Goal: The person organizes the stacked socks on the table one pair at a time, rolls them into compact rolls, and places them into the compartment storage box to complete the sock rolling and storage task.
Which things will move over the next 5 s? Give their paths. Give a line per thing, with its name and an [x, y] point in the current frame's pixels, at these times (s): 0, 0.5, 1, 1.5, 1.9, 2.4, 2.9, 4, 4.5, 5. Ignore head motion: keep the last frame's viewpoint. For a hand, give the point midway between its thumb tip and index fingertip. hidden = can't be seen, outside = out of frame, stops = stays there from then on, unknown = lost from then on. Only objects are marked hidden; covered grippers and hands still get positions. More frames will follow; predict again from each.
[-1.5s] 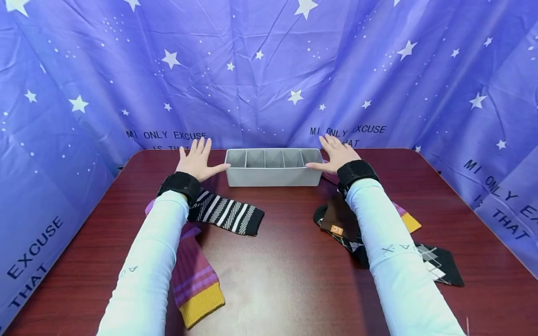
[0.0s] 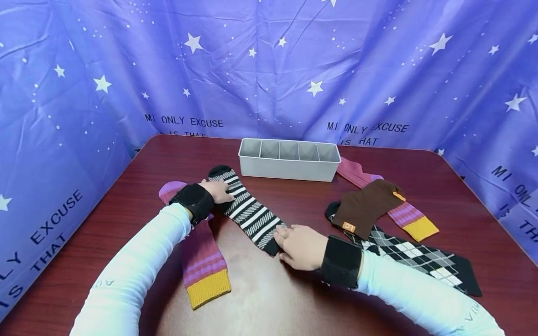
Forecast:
black and white striped socks: [246, 210] [259, 230] [274, 230] [278, 229] [279, 227] [277, 225] [277, 226] [278, 240] stops
left hand: [238, 193] [267, 205] [291, 205] [297, 204] [289, 213] [268, 285] [265, 290] [271, 293] [268, 289] [271, 292]
right hand: [283, 246] [281, 290] [279, 306] [292, 308] [300, 262] [300, 289] [304, 293] [302, 301] [302, 287] [300, 301]

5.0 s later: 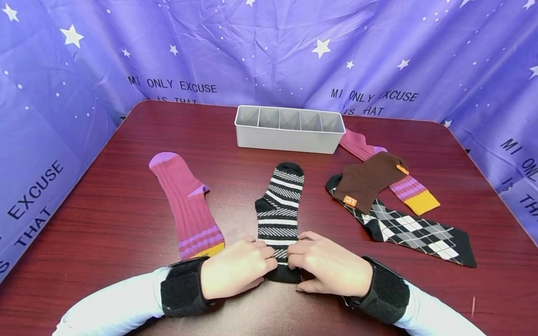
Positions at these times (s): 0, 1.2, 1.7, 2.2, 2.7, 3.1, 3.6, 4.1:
left hand: [273, 273] [275, 260] [273, 271] [270, 261] [273, 264] [270, 263] [271, 263] [274, 260]
right hand: [302, 282] [296, 269] [296, 278] [302, 269] [299, 257] [300, 269] [300, 267] [299, 256]

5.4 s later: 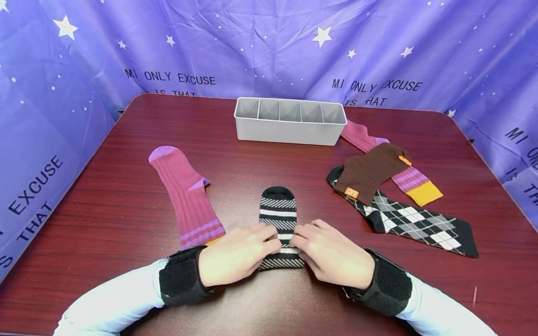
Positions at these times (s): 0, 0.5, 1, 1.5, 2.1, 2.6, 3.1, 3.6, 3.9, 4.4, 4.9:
black and white striped socks: [279, 229] [279, 228] [280, 230] [281, 233] [282, 233] [281, 242] [286, 242] [284, 241] [280, 246] [279, 263] [289, 258]
left hand: [275, 254] [275, 263] [274, 258] [280, 257] [279, 262] [276, 259] [287, 254] [281, 258] [279, 260] [282, 256] [285, 262]
right hand: [304, 254] [299, 253] [299, 263] [306, 256] [302, 248] [295, 265] [300, 255] [298, 251] [295, 260] [296, 266] [297, 254]

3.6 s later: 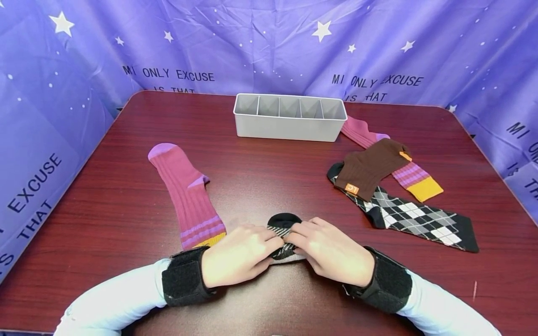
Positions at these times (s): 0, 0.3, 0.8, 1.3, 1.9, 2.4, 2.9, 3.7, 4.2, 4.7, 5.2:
black and white striped socks: [284, 238] [280, 243] [280, 260] [289, 254] [287, 249] [277, 245] [271, 234] [276, 218] [337, 108] [343, 101] [332, 107]
left hand: [281, 255] [279, 257] [282, 253] [286, 259] [281, 254] [279, 243] [276, 229] [280, 213] [249, 109] [245, 108] [243, 110]
right hand: [298, 248] [295, 257] [296, 263] [298, 251] [294, 243] [290, 251] [285, 237] [292, 223] [345, 113] [353, 105] [344, 106]

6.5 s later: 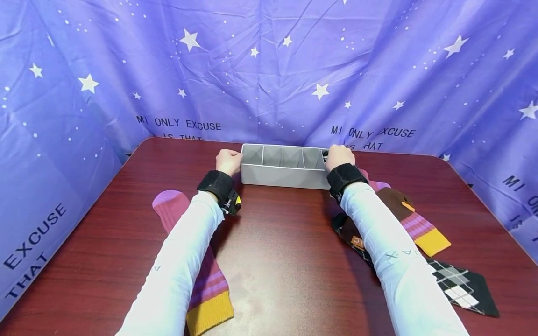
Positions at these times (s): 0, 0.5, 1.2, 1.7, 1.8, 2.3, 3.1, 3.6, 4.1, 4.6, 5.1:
pink socks with yellow cuffs: [208, 260] [208, 260] [193, 253] [217, 243] [224, 244] [274, 253] [292, 250] stops
left hand: [248, 156] [249, 153] [189, 223] [214, 210] [227, 206] [280, 211] [298, 209] [285, 291] [276, 334] [279, 325] [285, 303]
right hand: [340, 158] [334, 158] [228, 301] [248, 315] [255, 320] outside outside [313, 326] outside outside [315, 321]

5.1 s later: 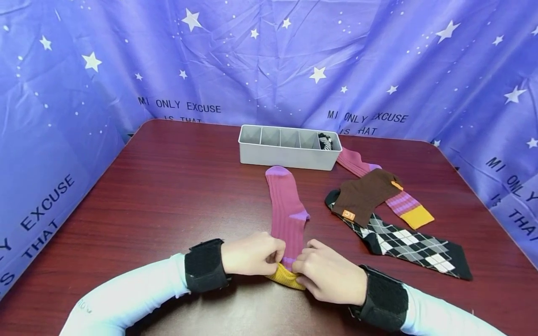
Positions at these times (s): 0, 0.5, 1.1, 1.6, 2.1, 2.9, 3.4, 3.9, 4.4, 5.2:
right hand: [306, 281] [305, 265] [307, 273] [304, 263] [303, 271] [307, 267] [302, 266] [307, 270] [307, 264] [301, 270]

